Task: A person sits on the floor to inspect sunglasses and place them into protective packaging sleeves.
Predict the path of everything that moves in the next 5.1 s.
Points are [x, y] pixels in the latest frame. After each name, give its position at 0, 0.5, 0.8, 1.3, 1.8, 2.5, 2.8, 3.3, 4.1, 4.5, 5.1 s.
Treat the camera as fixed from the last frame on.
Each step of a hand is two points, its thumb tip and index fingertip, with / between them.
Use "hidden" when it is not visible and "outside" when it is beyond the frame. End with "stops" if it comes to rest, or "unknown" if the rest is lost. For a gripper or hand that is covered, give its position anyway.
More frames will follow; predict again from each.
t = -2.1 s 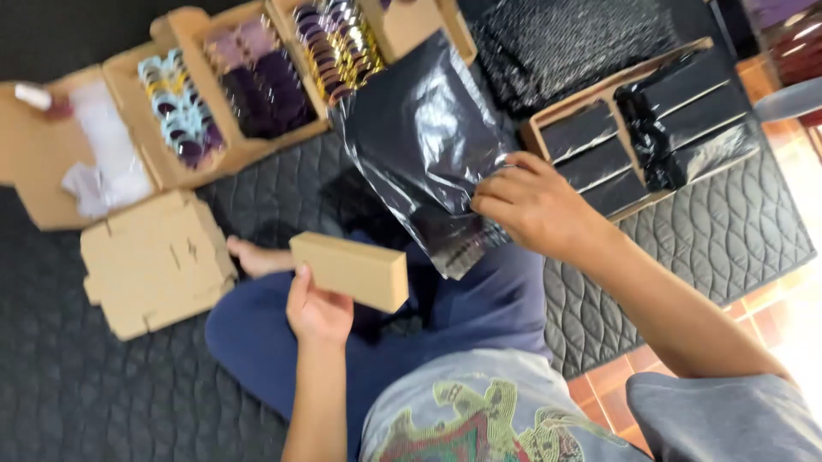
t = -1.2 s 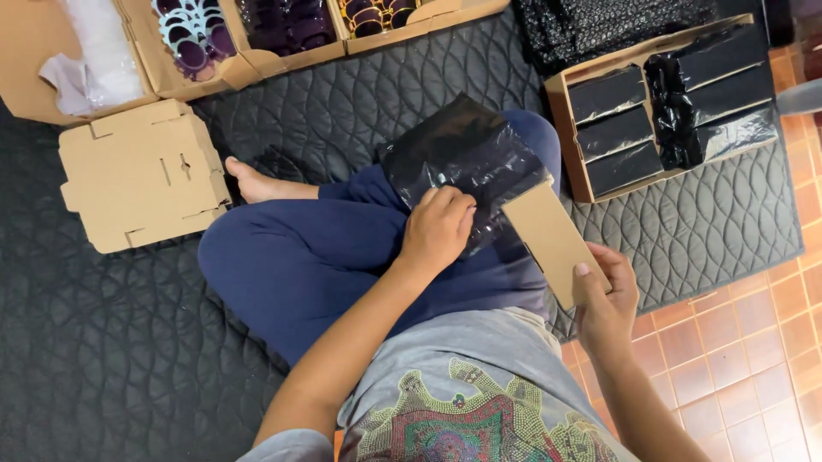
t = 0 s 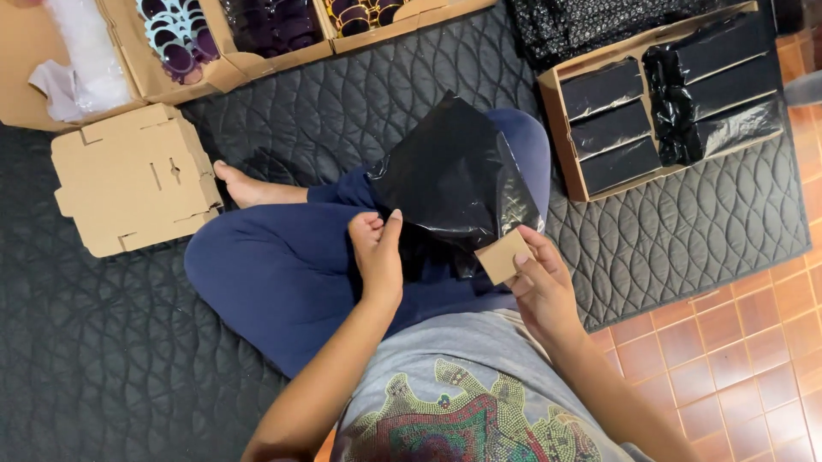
small brown cardboard box: [501, 254] [493, 269] hidden hidden hidden hidden hidden hidden hidden hidden hidden
black plastic mailer bag: [452, 173] [444, 190] [445, 201] [470, 191] [489, 215] [488, 226] [491, 227] [478, 223] [478, 220] [474, 206] [487, 208]
left hand: [397, 212]/[376, 217] [431, 210]/[419, 192] [450, 220]/[441, 205] [433, 219]/[433, 204] [412, 202]/[417, 186] [424, 213]/[425, 206] [422, 216]/[426, 209] [417, 212]/[423, 210] [410, 202]/[422, 200] [389, 194]/[415, 187] [412, 197]/[406, 182]
right hand: [519, 256]/[518, 228] [501, 260]/[501, 231] [512, 250]/[489, 240] [491, 248]/[500, 228] [522, 242]/[531, 227] [542, 243]/[535, 238] [547, 251]/[556, 240] [498, 255]/[500, 229] [498, 275]/[493, 249] [516, 246]/[519, 214] [572, 222]/[574, 200]

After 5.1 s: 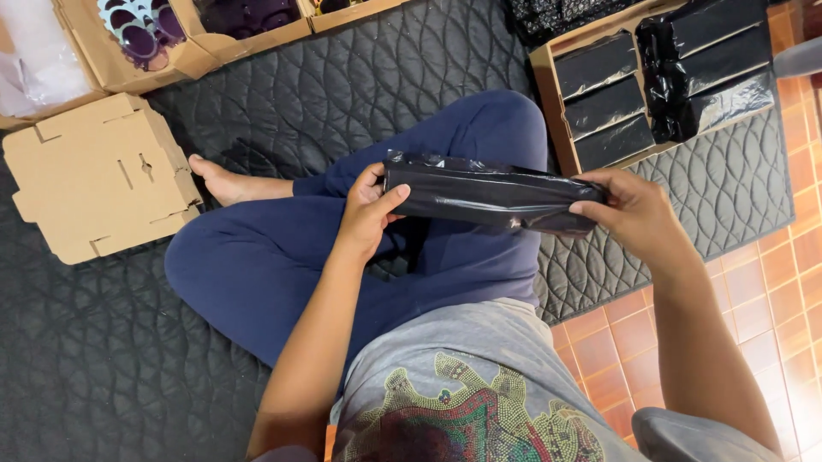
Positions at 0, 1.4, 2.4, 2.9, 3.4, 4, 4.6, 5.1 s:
black plastic mailer bag: [488, 196] [498, 184] [493, 205] [460, 197] [447, 244] [451, 239] [467, 257] [500, 246]
left hand: [407, 187]/[399, 171] [408, 236]/[395, 218] [435, 274]/[426, 232] [422, 270]/[414, 232] [434, 263]/[425, 226] [437, 253]/[423, 236] [427, 268]/[421, 241] [449, 256]/[434, 223]
right hand: [574, 207]/[576, 184] [499, 188]/[511, 162] [509, 193]/[509, 212] [580, 171]/[565, 136] [469, 200]/[448, 166] [434, 262]/[437, 224] [448, 270]/[440, 254] [467, 277]/[469, 262]

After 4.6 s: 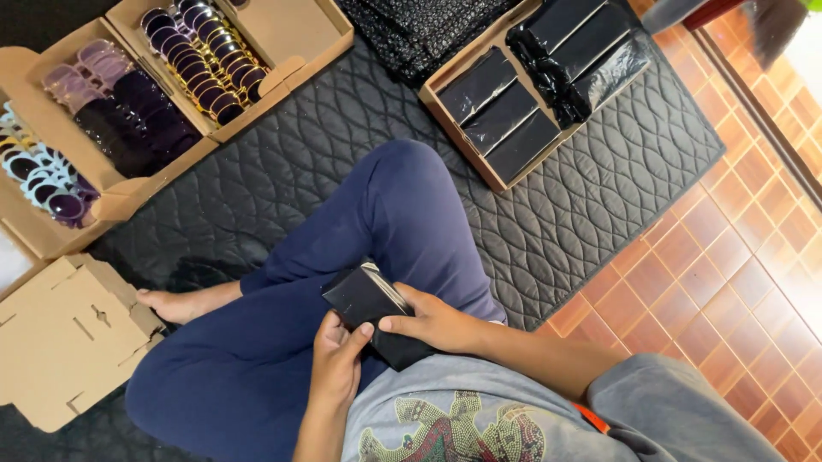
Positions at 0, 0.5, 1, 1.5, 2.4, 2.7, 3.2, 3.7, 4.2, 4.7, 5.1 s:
black plastic mailer bag: [378, 312] [385, 302] [467, 187] [528, 113] [542, 133] [537, 135] [531, 136] [529, 130] [538, 132] stops
left hand: [369, 324]/[360, 299] [379, 308]/[361, 280] [472, 186]/[452, 145] [524, 108]/[515, 77] [532, 125]/[526, 113] [530, 127]/[521, 104] [506, 141]/[512, 132] [500, 141]/[507, 124] [318, 213]/[312, 199] [296, 209]/[305, 214] [305, 204]/[308, 205]
right hand: [380, 323]/[376, 307] [399, 324]/[401, 307] [470, 197]/[476, 176] [546, 160]/[559, 155] [555, 138]/[579, 130] [552, 136]/[565, 109] [519, 145]/[561, 110] [515, 148]/[560, 111] [503, 111]/[519, 76] [363, 417]/[342, 392] [207, 116]/[195, 119]

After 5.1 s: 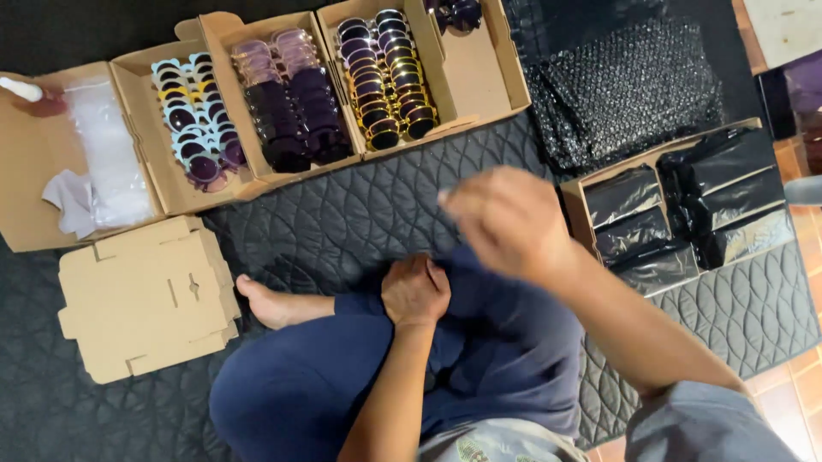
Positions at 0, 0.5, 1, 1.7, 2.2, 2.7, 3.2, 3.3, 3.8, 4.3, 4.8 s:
black oval sunglasses: [456, 18] [456, 18] [446, 15] [446, 21] [451, 38] [473, 36] [502, 157] [495, 213] [429, 291] [379, 114] [358, 125]
left hand: [430, 264]/[429, 263] [439, 258]/[432, 249] [440, 260]/[434, 247] [439, 260]/[433, 246] [439, 260]/[433, 247] [436, 259]/[432, 251] [435, 270]/[431, 255] [428, 275]/[413, 252] [361, 304]/[360, 252] [311, 149]/[311, 100] [346, 129]/[312, 119]
right hand: [457, 207]/[444, 206] [463, 26]/[470, 6] [468, 41]/[461, 9] [466, 40]/[450, 18] [464, 40]/[446, 16] [491, 43]/[480, 21] [506, 172]/[526, 147] [501, 224]/[520, 202] [458, 316]/[508, 265] [418, 127]/[443, 65] [372, 126]/[410, 108]

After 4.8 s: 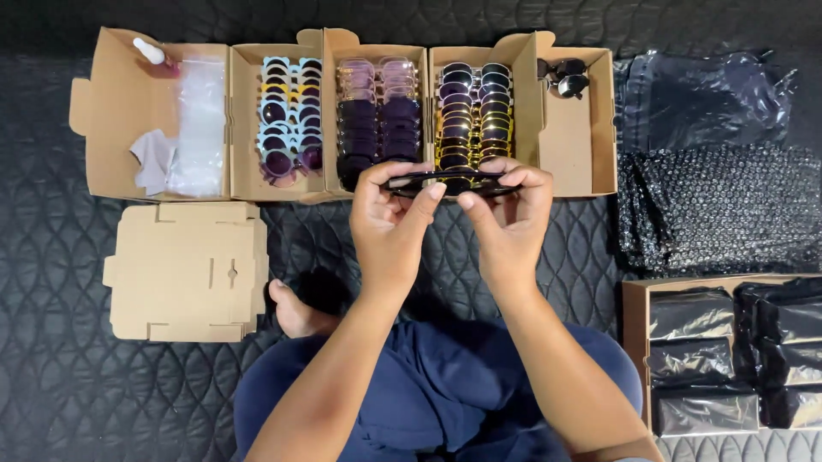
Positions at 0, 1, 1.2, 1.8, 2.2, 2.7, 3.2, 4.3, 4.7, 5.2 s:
left hand: [440, 185]/[408, 165] [382, 186]/[395, 167] [377, 188]/[397, 160] [463, 213]/[414, 161] [412, 196]/[397, 158] [385, 186]/[392, 143] [390, 185]/[402, 148] [445, 203]/[398, 150] [426, 194]/[397, 146] [396, 186]/[395, 143]
right hand: [466, 189]/[510, 182] [540, 190]/[530, 159] [537, 191]/[530, 158] [474, 205]/[530, 157] [500, 195]/[518, 157] [526, 194]/[520, 161] [530, 190]/[526, 151] [475, 196]/[522, 148] [491, 189]/[517, 149] [528, 183]/[519, 154]

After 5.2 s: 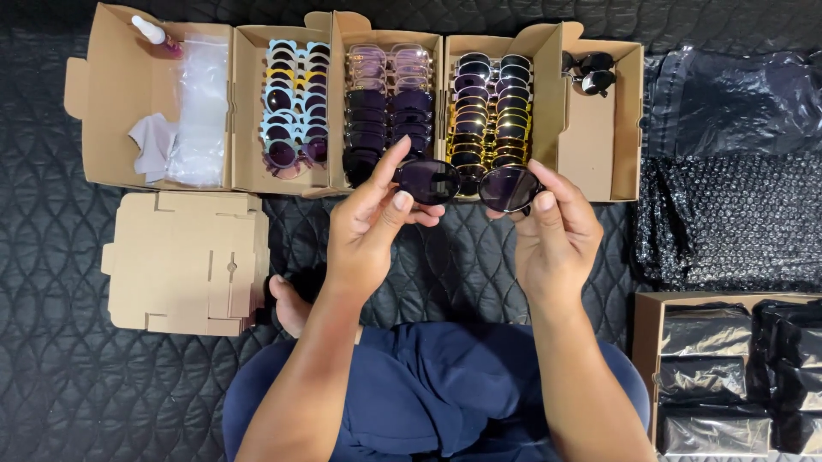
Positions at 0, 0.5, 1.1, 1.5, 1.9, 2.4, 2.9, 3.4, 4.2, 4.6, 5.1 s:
black oval sunglasses: [467, 185] [447, 183] [441, 203] [444, 216] [429, 186] [474, 191] [489, 209] [446, 171] [430, 181] [446, 206] [421, 235]
left hand: [403, 196]/[404, 149] [374, 176]/[383, 138] [414, 190]/[409, 151] [422, 193]/[423, 152] [407, 188]/[378, 141] [442, 218]/[432, 174] [454, 244]/[457, 222] [428, 205]/[396, 143] [423, 197]/[409, 142] [434, 213]/[438, 154] [411, 224]/[439, 168]
right hand: [546, 198]/[538, 165] [523, 206]/[523, 182] [466, 249]/[488, 216] [460, 266]/[466, 236] [484, 221]/[485, 193] [536, 183]/[512, 163] [537, 183]/[511, 159] [502, 212]/[511, 193] [443, 239]/[455, 202] [443, 233]/[459, 212] [464, 221]/[476, 185]

